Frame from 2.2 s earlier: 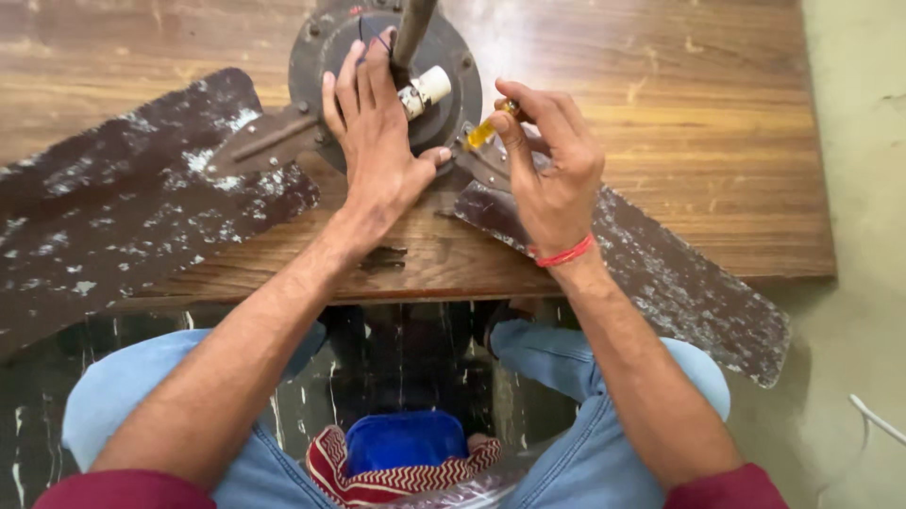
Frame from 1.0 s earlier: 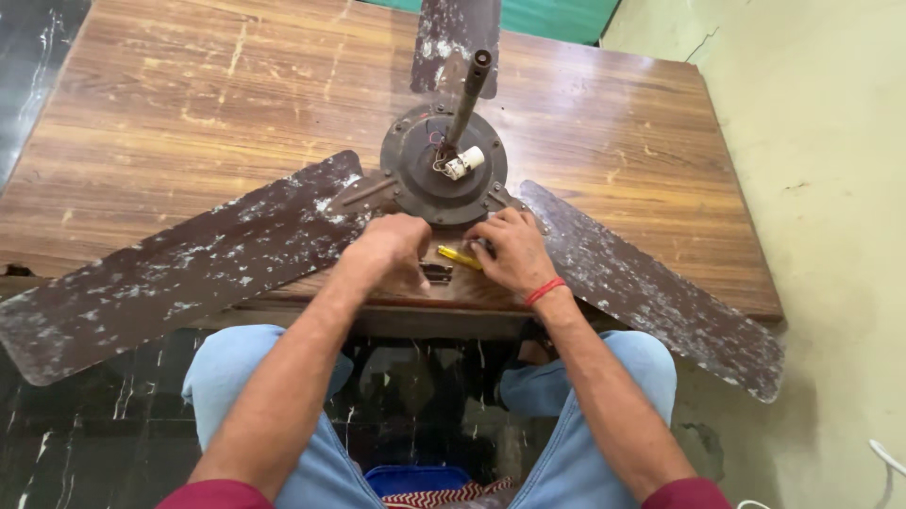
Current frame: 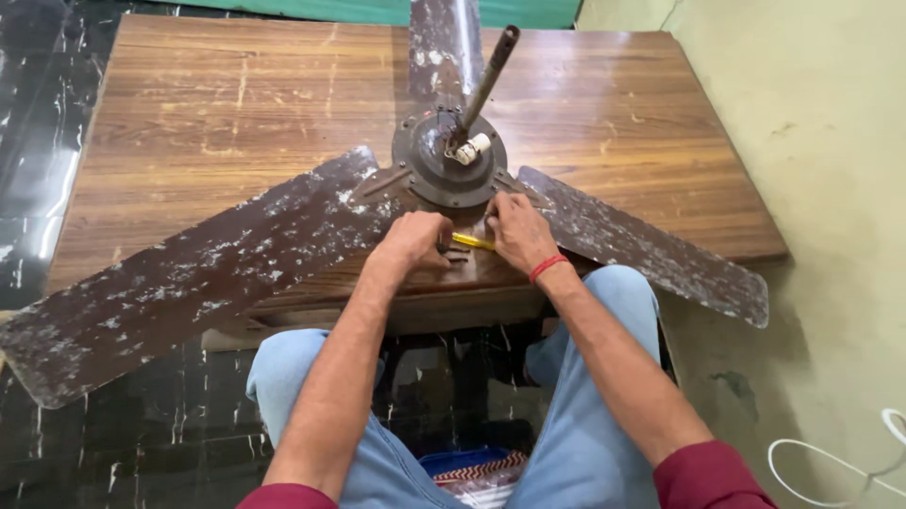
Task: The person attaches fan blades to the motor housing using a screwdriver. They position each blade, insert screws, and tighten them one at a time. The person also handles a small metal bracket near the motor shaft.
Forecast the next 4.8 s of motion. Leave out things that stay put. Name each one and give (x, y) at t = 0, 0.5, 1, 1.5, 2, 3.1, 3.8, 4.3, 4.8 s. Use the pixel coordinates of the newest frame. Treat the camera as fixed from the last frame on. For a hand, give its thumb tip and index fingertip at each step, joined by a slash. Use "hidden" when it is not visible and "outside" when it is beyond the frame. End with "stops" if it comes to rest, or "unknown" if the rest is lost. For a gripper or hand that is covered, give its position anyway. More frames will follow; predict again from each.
dark metal shackle bracket with rubber roller: (453, 253) (480, 228) (486, 79) outside outside outside (453, 49) (455, 26) (462, 5)
metal bolt: hidden hidden hidden hidden hidden hidden hidden (507, 82) (497, 59)
left hand: (444, 265)/(444, 242) (463, 240)/(461, 219) (470, 104)/(455, 78) outside (485, 32)/(469, 6) (465, 62)/(458, 53) (455, 81)/(448, 76) (460, 56)/(432, 41) (462, 25)/(442, 12)
right hand: (491, 220)/(494, 212) (491, 210)/(492, 201) (485, 201)/(486, 194) (481, 199)/(482, 192) (500, 131)/(494, 117) (464, 159)/(467, 151) (467, 150)/(477, 132) (472, 116)/(484, 81) (469, 86)/(479, 62)

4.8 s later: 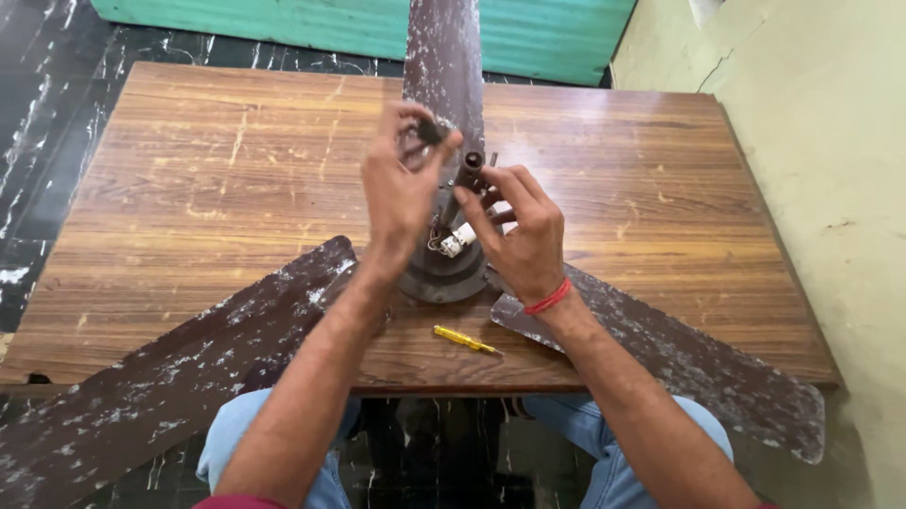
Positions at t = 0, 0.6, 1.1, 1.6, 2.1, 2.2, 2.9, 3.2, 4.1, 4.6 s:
dark metal shackle bracket with rubber roller: (432, 133) (468, 108) (491, 124) (498, 135) (505, 133) (505, 133) (503, 138) stops
metal bolt: (491, 165) (510, 165) (507, 167) (510, 167) (529, 176) (532, 180) hidden hidden hidden hidden
left hand: (456, 126)/(435, 112) (480, 112)/(473, 67) (501, 137)/(502, 85) (498, 151)/(496, 87) (498, 155)/(502, 121) (499, 152)/(502, 118) (499, 159)/(500, 127) stops
right hand: (459, 194)/(470, 169) (479, 187)/(488, 163) (478, 192)/(490, 168) (479, 192)/(489, 168) (503, 196)/(509, 172) (503, 200)/(509, 179) (478, 215)/(473, 200) (478, 210)/(470, 192) (496, 190)/(512, 164) (485, 198)/(510, 179)

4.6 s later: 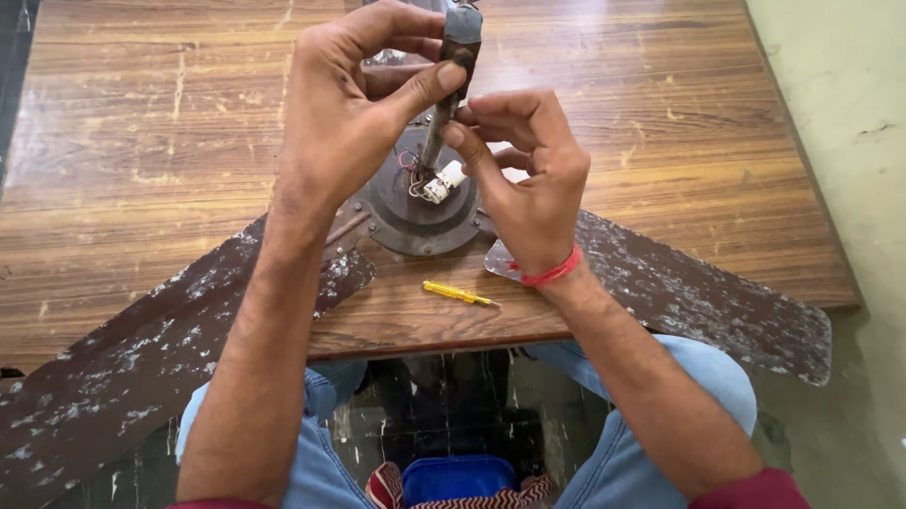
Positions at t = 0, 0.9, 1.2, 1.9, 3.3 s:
yellow screwdriver: (459, 294) (459, 294) (459, 294) (459, 294) (464, 221)
left hand: (457, 70)/(454, 24) (460, 72)/(457, 22) (457, 76)/(457, 26) (468, 94)/(460, 36) (458, 231)/(413, 136)
right hand: (450, 128)/(480, 99) (459, 130)/(465, 106) (458, 108)/(476, 90) (483, 140)/(478, 134) (485, 247)/(481, 226)

